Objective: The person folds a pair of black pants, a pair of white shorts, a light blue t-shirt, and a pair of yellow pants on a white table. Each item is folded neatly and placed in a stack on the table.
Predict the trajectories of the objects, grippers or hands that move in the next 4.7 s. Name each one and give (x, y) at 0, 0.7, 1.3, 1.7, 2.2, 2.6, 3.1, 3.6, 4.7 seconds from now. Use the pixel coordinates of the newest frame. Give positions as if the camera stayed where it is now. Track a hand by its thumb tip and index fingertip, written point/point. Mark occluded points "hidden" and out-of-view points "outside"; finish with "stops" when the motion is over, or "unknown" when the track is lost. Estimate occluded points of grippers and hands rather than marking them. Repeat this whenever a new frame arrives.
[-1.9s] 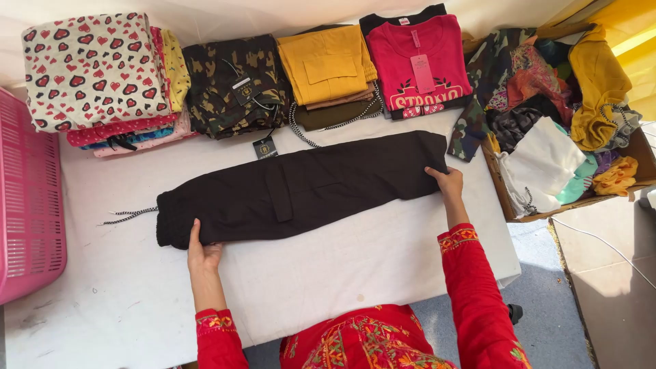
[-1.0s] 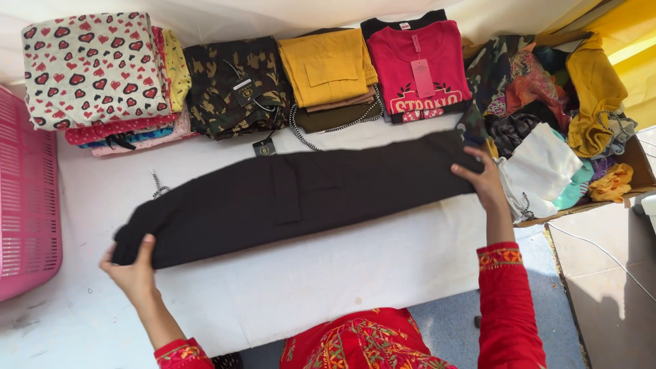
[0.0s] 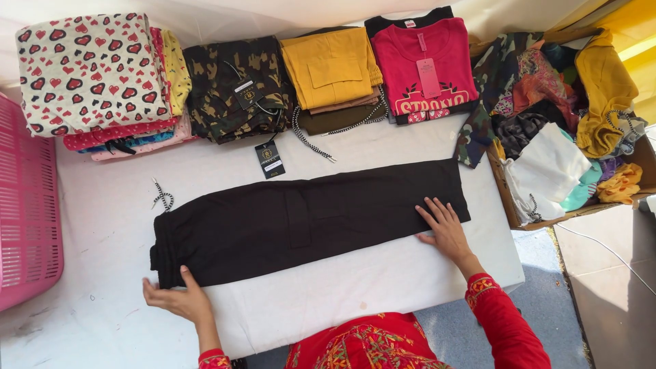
black cargo pants: (308, 220) (294, 242) (302, 220) (310, 220) (306, 214) (311, 217) (313, 215) (313, 222) (363, 196)
left hand: (186, 264)/(151, 268) (130, 269)/(81, 281) (248, 208)/(246, 206) (219, 230)/(193, 211) (242, 212)/(238, 210) (260, 239)/(255, 230) (278, 221)/(278, 215) (193, 241)/(150, 250) (299, 239)/(295, 233)
right hand: (415, 236)/(417, 206) (474, 200)/(464, 192) (368, 190)/(366, 181) (370, 182)/(375, 181) (366, 194)/(366, 190) (381, 214)/(373, 195) (338, 293)/(324, 288) (385, 242)/(386, 241) (443, 178)/(446, 171)

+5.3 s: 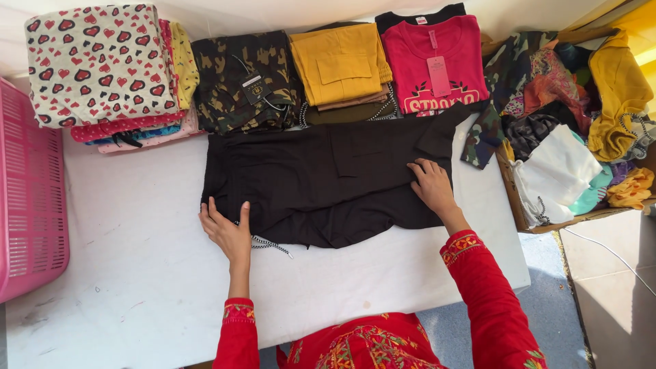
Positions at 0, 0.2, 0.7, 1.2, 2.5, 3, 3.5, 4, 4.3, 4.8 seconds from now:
black cargo pants: (333, 179) (339, 182) (310, 201) (294, 219) (311, 217) (313, 218) (326, 219) (330, 199) (297, 177) (314, 204)
left hand: (251, 206)/(215, 198) (244, 211)/(226, 203) (152, 233)/(128, 227) (123, 251)/(103, 253) (243, 278)/(239, 250) (189, 268)/(200, 246) (191, 285)/(206, 282) (162, 251)/(160, 260) (99, 209)/(87, 213) (173, 273)/(178, 260)
right hand: (411, 184)/(407, 166) (424, 172)/(420, 163) (420, 210)/(423, 207) (431, 215)/(433, 214) (434, 230)/(430, 216) (445, 215)/(442, 206) (498, 170)/(503, 171) (526, 133)/(524, 130) (508, 106)/(506, 106) (459, 202)/(454, 196)

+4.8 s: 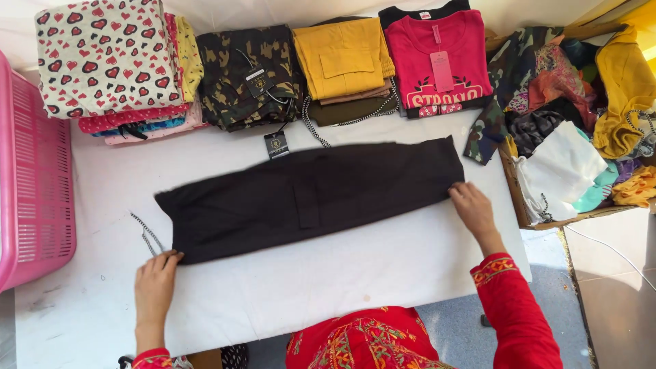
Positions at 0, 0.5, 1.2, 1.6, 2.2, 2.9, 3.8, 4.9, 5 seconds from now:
black cargo pants: (313, 198) (312, 201) (297, 198) (298, 195) (326, 198) (323, 203) stops
left hand: (172, 266)/(178, 252) (181, 200)/(151, 198) (236, 210)/(214, 191) (183, 238)/(164, 236) (197, 248)/(191, 252) (238, 250)/(214, 235) (266, 192)/(247, 175) (285, 182)/(268, 164) (263, 187)/(241, 171)
right hand: (457, 197)/(452, 190) (437, 160)/(438, 138) (415, 165)/(438, 144) (446, 177)/(470, 171) (469, 185)/(477, 179) (458, 179)/(476, 165) (326, 195)/(332, 169) (391, 175)/(404, 151) (442, 174)/(459, 156)

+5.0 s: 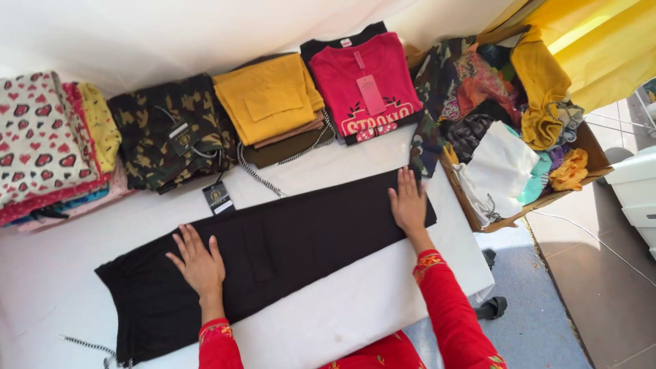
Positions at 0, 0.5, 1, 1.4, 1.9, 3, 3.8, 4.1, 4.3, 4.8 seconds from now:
black cargo pants: (269, 250) (269, 250) (264, 244) (256, 249) (272, 249) (234, 260) (224, 265) (247, 254) (298, 243) (271, 250)
left hand: (212, 237)/(186, 225) (361, 223)/(347, 204) (379, 212)/(371, 201) (371, 211)/(354, 197) (381, 223)/(367, 207) (260, 243)/(267, 236) (285, 253)/(271, 234) (298, 250)/(284, 231) (352, 247)/(338, 224) (257, 240)/(266, 233)
right hand: (390, 189)/(402, 168) (389, 211)/(399, 193) (394, 207)/(402, 203) (384, 201)/(383, 184) (387, 204)/(400, 183) (265, 243)/(272, 212) (315, 217)/(329, 205) (333, 219)/(341, 220) (385, 213)/(394, 216) (260, 258)/(266, 240)

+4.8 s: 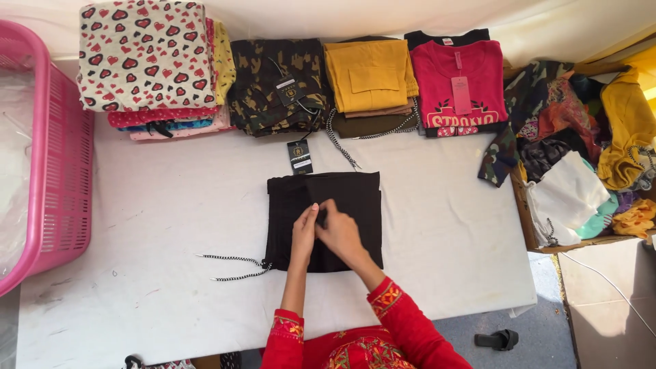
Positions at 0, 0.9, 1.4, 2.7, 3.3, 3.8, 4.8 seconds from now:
black cargo pants: (324, 220) (316, 225) (319, 223) (343, 224) (372, 230) (368, 237) (362, 77)
left hand: (312, 208)/(318, 205) (310, 225)/(297, 203) (289, 215)/(263, 206) (308, 253)/(288, 236) (359, 241)/(351, 215) (346, 225)/(336, 214) (363, 75)/(352, 50)
right hand: (315, 225)/(324, 209) (367, 208)/(384, 198) (338, 231)/(341, 208) (382, 241)/(384, 237) (382, 237)/(401, 219) (392, 250)/(395, 249) (369, 64)/(378, 39)

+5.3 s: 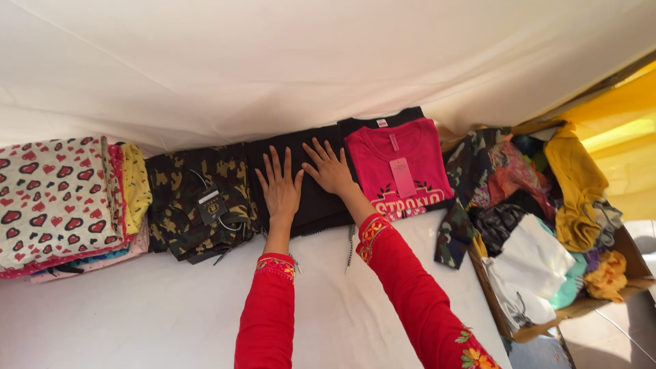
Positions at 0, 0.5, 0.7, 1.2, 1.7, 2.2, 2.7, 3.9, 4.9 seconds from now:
white drawstring shorts: (527, 269) (527, 269) (527, 269) (527, 269) (518, 270) (402, 346) outside (273, 328) (306, 339)
left hand: (303, 171)/(286, 148) outside/(315, 363) outside (310, 350)/(296, 329) (321, 335)/(302, 320) (365, 349)/(358, 332) outside (261, 365)/(259, 353) outside
right hand: (304, 168)/(306, 145) (329, 366)/(334, 333) outside/(321, 342) (393, 360)/(389, 338) (472, 288)/(476, 288) (399, 351)/(414, 357) (450, 356)/(455, 346) (318, 340)/(311, 302) (369, 327)/(386, 314)

